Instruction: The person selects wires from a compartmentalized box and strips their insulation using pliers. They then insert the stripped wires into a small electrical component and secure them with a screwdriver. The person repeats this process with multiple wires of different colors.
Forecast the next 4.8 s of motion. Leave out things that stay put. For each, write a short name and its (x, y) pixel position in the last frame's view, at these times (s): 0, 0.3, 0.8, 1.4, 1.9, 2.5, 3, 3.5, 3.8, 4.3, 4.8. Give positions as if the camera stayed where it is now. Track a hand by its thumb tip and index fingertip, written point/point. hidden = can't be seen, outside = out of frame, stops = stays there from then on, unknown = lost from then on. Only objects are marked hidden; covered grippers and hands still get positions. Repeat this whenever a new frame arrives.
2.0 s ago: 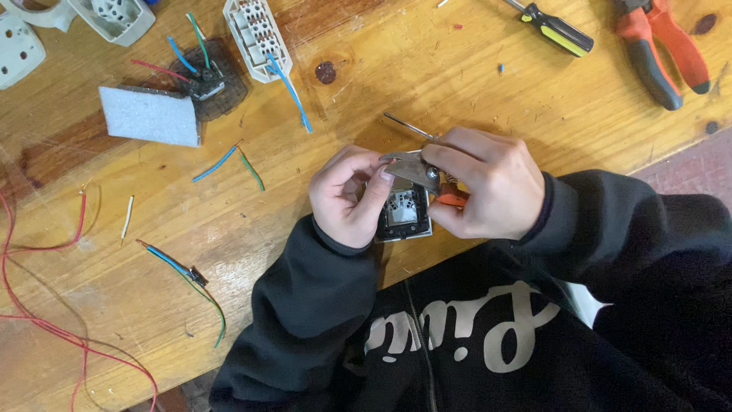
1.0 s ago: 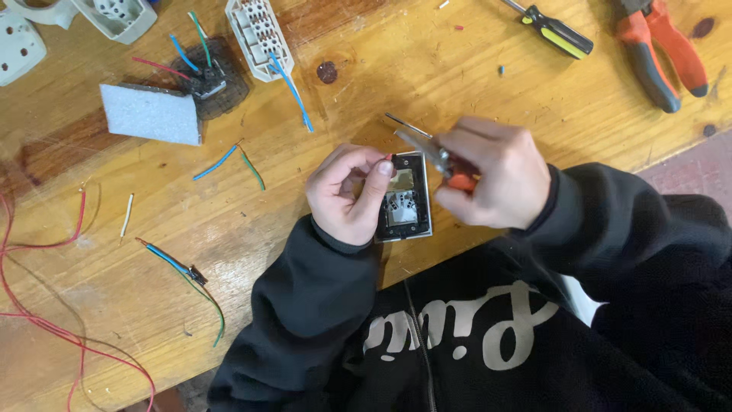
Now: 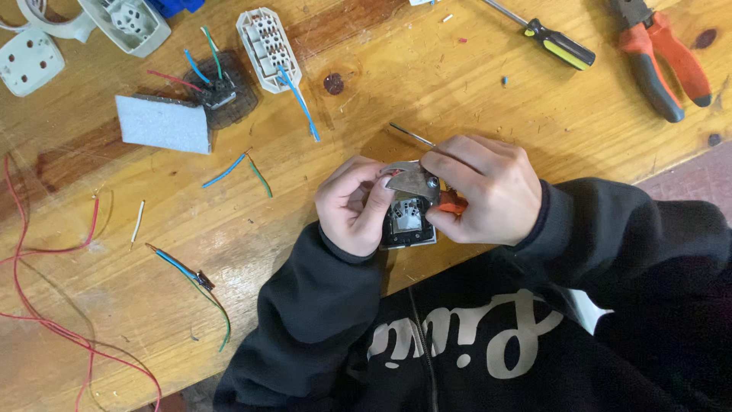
orange-handled cutting pliers: (437, 190) (438, 190) (442, 174) (465, 180) (448, 195) stops
short red wire: (390, 173) (387, 173) (391, 199) (377, 166) (391, 166) (403, 169) stops
left hand: (391, 175)/(397, 176) (392, 176)/(397, 177) (417, 196)/(409, 190) (375, 173)/(394, 167) (392, 178)/(406, 174) (399, 175)/(410, 173) (394, 172)/(406, 173) (399, 174)/(403, 175) (399, 173)/(403, 170) (397, 177)/(408, 182) (396, 182)/(410, 183)
right hand: (431, 193)/(418, 167) (436, 186)/(417, 166) (420, 183)/(410, 146) (425, 193)/(431, 194) (454, 206)/(424, 169) (430, 197)/(419, 174) (429, 198)/(420, 176) (432, 197)/(431, 186) (431, 192)/(440, 193) (434, 194)/(450, 201) (430, 193)/(457, 203)

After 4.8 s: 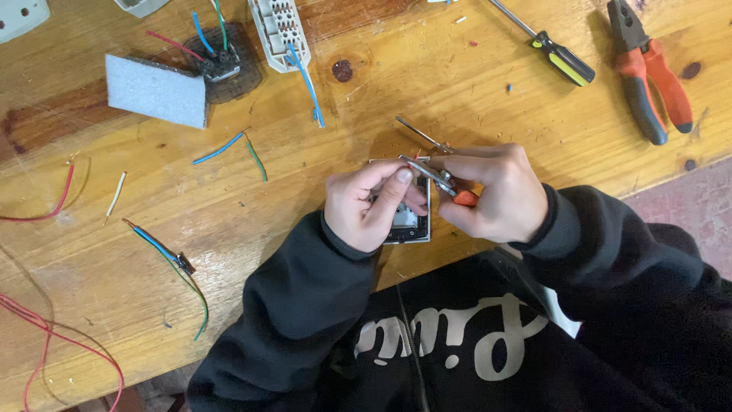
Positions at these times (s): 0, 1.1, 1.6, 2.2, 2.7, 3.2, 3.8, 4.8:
orange-handled cutting pliers: (452, 188) (451, 185) (451, 186) (446, 187) (447, 187) (447, 184) (449, 182) (459, 162)
right hand: (437, 188)/(464, 200) (438, 186)/(432, 181) (441, 188)/(439, 188) (436, 189)/(450, 195) (436, 194)/(439, 194) (436, 190)/(456, 197) (438, 188)/(452, 193) (447, 174)/(459, 173)

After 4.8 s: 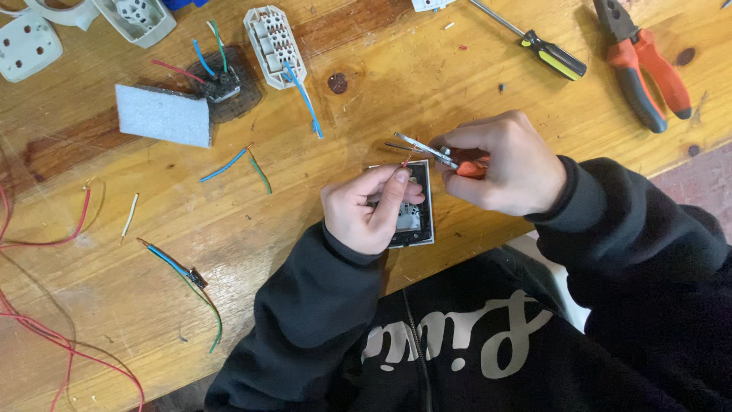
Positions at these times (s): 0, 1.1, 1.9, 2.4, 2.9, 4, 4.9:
orange-handled cutting pliers: (455, 164) (461, 167) (494, 117) (472, 161) (454, 183) (509, 99) (509, 99)
left hand: (404, 175)/(415, 178) (406, 175)/(413, 174) (404, 176)/(415, 175) (399, 173)/(403, 168) (405, 173)/(405, 167) (399, 174)/(401, 169) (408, 172)/(413, 169)
right hand: (444, 176)/(457, 174) (459, 179)/(465, 184) (490, 137)/(492, 142) (467, 176)/(470, 173) (449, 192)/(457, 193) (452, 142)/(464, 102) (453, 151)/(454, 153)

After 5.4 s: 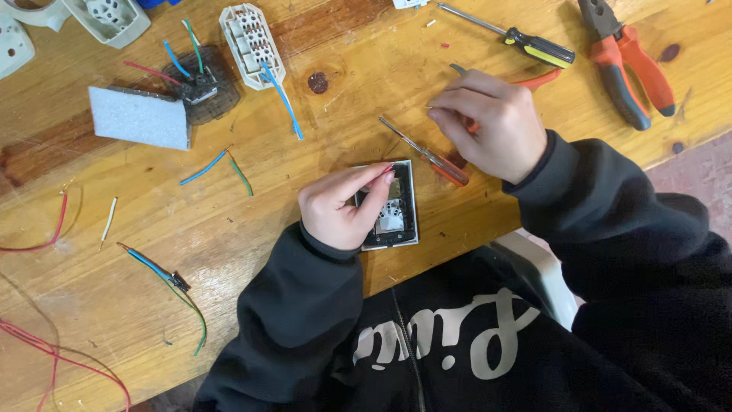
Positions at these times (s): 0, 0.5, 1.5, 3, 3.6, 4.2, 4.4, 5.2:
short red wire: (390, 168) (395, 172) (376, 177) (376, 174) (374, 177) (377, 186) (377, 154) outside
left hand: (387, 171)/(389, 165) (396, 175)/(401, 174) (380, 177)/(380, 168) (366, 175)/(372, 167) (362, 172)/(373, 175) (366, 184)/(379, 180) (349, 167)/(371, 168) (353, 153)/(376, 158)
right hand: (433, 104)/(433, 107) (400, 167)/(400, 170) (422, 119)/(426, 120) (387, 173)/(385, 176) (374, 174)/(374, 179) (384, 179)/(373, 185) (388, 142)/(382, 144) outside

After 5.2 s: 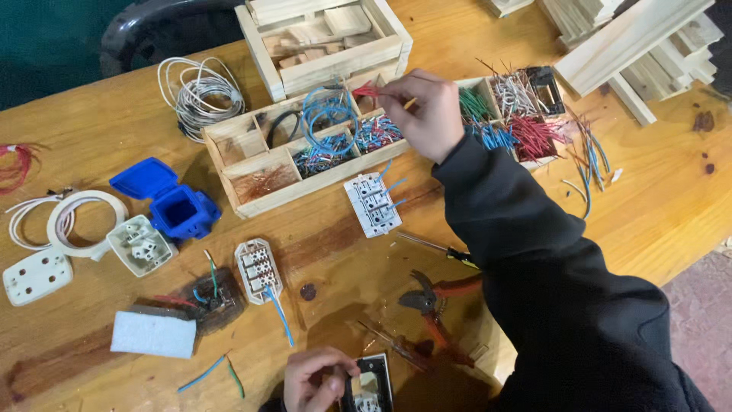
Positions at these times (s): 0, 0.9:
left hand: (338, 379)/(356, 367) (317, 379)/(335, 377)
right hand: (383, 95)/(378, 95) (376, 250)/(380, 250)

